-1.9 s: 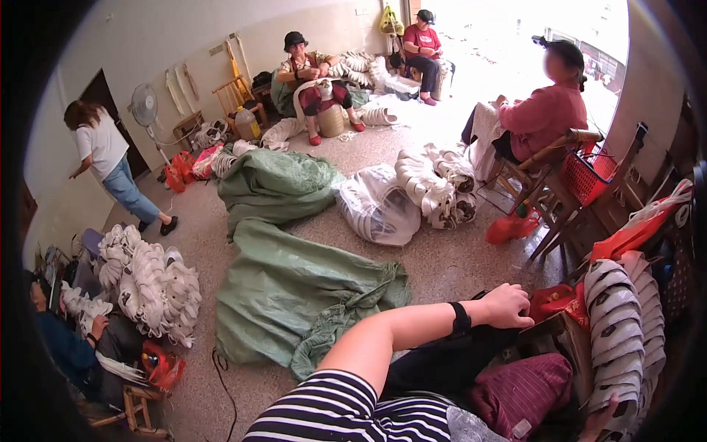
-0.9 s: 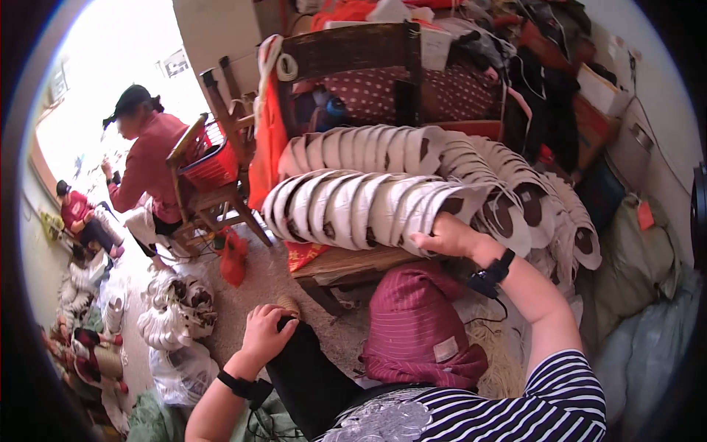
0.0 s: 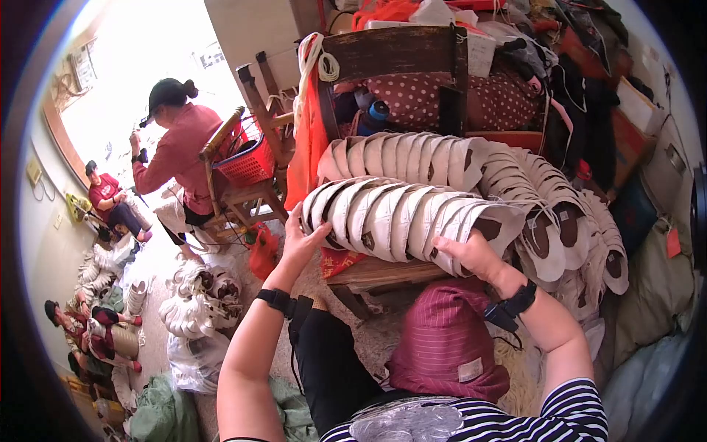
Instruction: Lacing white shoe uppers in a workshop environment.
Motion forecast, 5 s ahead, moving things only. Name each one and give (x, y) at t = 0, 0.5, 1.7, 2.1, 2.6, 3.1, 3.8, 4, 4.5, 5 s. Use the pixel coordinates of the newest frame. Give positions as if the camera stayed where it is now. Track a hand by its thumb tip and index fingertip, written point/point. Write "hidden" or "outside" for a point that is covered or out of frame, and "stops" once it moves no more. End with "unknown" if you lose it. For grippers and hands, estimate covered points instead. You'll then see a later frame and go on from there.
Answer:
white tying strap: hidden hidden (456, 270) (452, 276) (462, 288) (459, 281) (456, 207) (450, 206) (448, 207) (436, 204)
left hand: (327, 225)/(302, 205) (321, 234)/(301, 211) (438, 273)/(451, 260) (433, 271)/(437, 266) (433, 277)/(439, 272) (441, 267)/(445, 264) (440, 206)/(450, 211) (439, 191)/(452, 189) (439, 194)/(443, 195) (441, 195)/(448, 196)
right hand: (438, 241)/(433, 228) (419, 243)/(411, 225) (465, 281)/(466, 275) (463, 285)/(456, 290) (491, 198)/(491, 192) (482, 147)/(482, 163) (484, 198)/(479, 208) (471, 215)/(471, 227) (463, 211)/(458, 215) (436, 209)/(437, 210)

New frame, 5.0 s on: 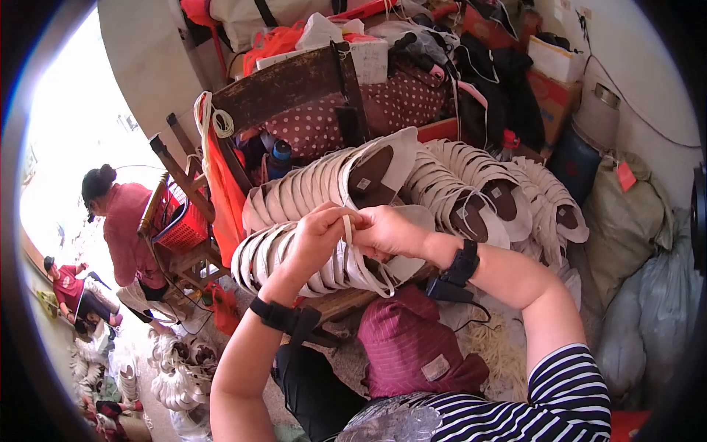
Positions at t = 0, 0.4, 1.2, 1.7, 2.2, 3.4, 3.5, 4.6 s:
stack of white shoe uppers: (326, 263) (331, 259) (326, 262) (331, 259) (332, 255) (331, 253) (332, 253) (306, 271)
white tying strap: (348, 232) (344, 227) (337, 228) (337, 226) (345, 241) (356, 245) (358, 245) (357, 232)
left hand: (349, 222)/(357, 221) (336, 210)/(351, 223) (331, 206)/(347, 219) (331, 210)/(344, 220) (299, 209)/(310, 216) (258, 280)/(253, 283) (256, 277)/(252, 283) (267, 210)/(292, 220)
right hand: (349, 237)/(353, 236) (346, 229)/(353, 226) (345, 243)/(343, 244) (350, 232)/(347, 219) (377, 241)/(388, 241) (419, 236)/(424, 246) (422, 245)/(423, 253) (404, 190)/(404, 199)

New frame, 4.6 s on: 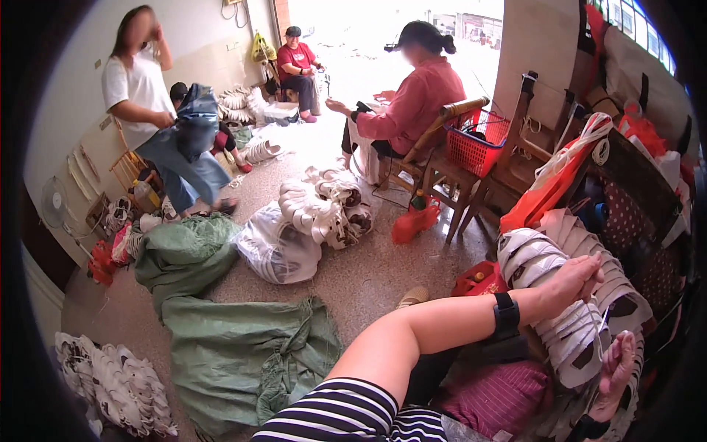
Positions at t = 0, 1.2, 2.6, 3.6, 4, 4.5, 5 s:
stack of white shoe uppers: (552, 304) (553, 324) (535, 321) (534, 312) stops
stack of white shoe uppers: (597, 265) (595, 319) (585, 296) stops
white tying strap: (602, 326) (597, 352) (584, 340) (577, 344) stops
left hand: (598, 252)/(597, 275) (664, 232)/(658, 262) (602, 302)/(590, 315) (594, 307)/(581, 323) (595, 309)/(582, 327) stops
right hand: (631, 336)/(625, 340) (630, 371)/(624, 370) (582, 373)/(585, 377) (551, 377)/(556, 387) stops

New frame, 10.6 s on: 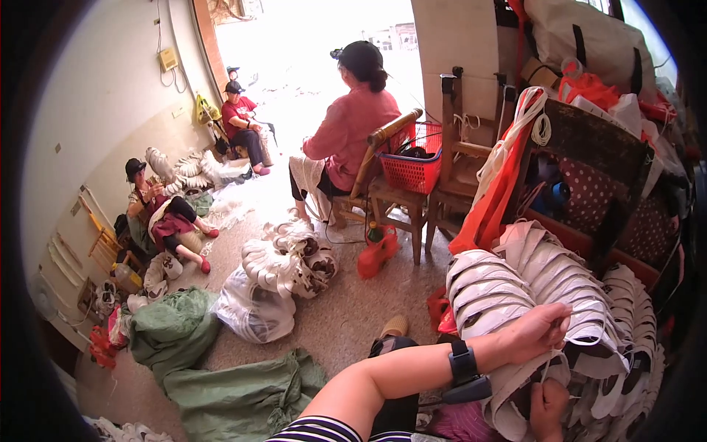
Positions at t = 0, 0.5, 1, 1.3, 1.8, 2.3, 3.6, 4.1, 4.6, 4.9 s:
stack of white shoe uppers: (499, 320) (498, 328) (516, 343) (512, 340) (504, 337) (503, 335) (509, 328) (506, 332) (516, 337) (520, 319)
stack of white shoe uppers: (560, 280) (568, 292) (584, 301) (575, 290) (565, 283) (563, 281) (566, 282) (562, 279) (581, 292) (601, 294)
white tying strap: (556, 349) (551, 355) (556, 329) (561, 339) (558, 343) (559, 345) (558, 346) (566, 340) (561, 324) (569, 274)
left hand: (569, 307)/(561, 324) (566, 301)/(556, 313) (570, 277)/(556, 289) (580, 297)/(568, 305) (575, 307)/(566, 315) (576, 312)/(565, 325) (578, 310)/(568, 326) (579, 305)/(574, 319) (582, 273)/(568, 279) (574, 216)/(563, 224)
right hand: (537, 385)/(541, 395) (535, 386)/(541, 398) (551, 369)/(553, 379) (556, 377)/(560, 387) (545, 381)/(552, 394) (539, 385)/(546, 396) (542, 387)/(548, 395) (574, 357)/(556, 368) (569, 334)/(564, 348) (565, 307)/(560, 308)

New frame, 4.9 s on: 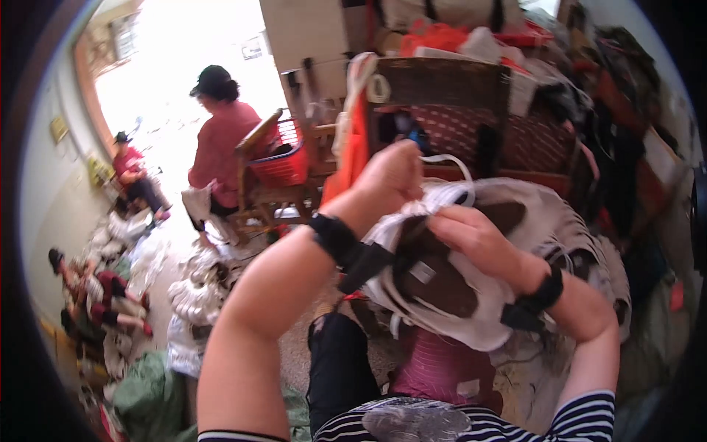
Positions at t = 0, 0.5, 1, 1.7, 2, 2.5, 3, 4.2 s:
stack of white shoe uppers: (398, 260) (403, 287) (413, 283) (411, 290) (407, 289) (411, 293) (417, 296) (412, 293)
stack of white shoe uppers: (475, 210) (457, 226) (464, 228) (462, 229) (457, 230) (458, 230) (466, 228) (464, 224)
white tying strap: (431, 203) (438, 260) (505, 301) (478, 296) (479, 304) (478, 286) (458, 285) (450, 285)
left hand: (420, 152)/(408, 162) (401, 198)/(392, 206) (484, 316)/(496, 306) (449, 295)/(463, 281) (449, 293)/(454, 287) (443, 287)/(450, 279) (444, 288)/(454, 280) (443, 269)/(455, 261)
right hand: (435, 233)/(433, 236) (475, 306)/(477, 319) (465, 302)/(459, 301) (485, 286)/(475, 319) (485, 283)/(480, 304) (509, 297)/(494, 307) (467, 288)/(469, 271) (452, 267)/(446, 263)

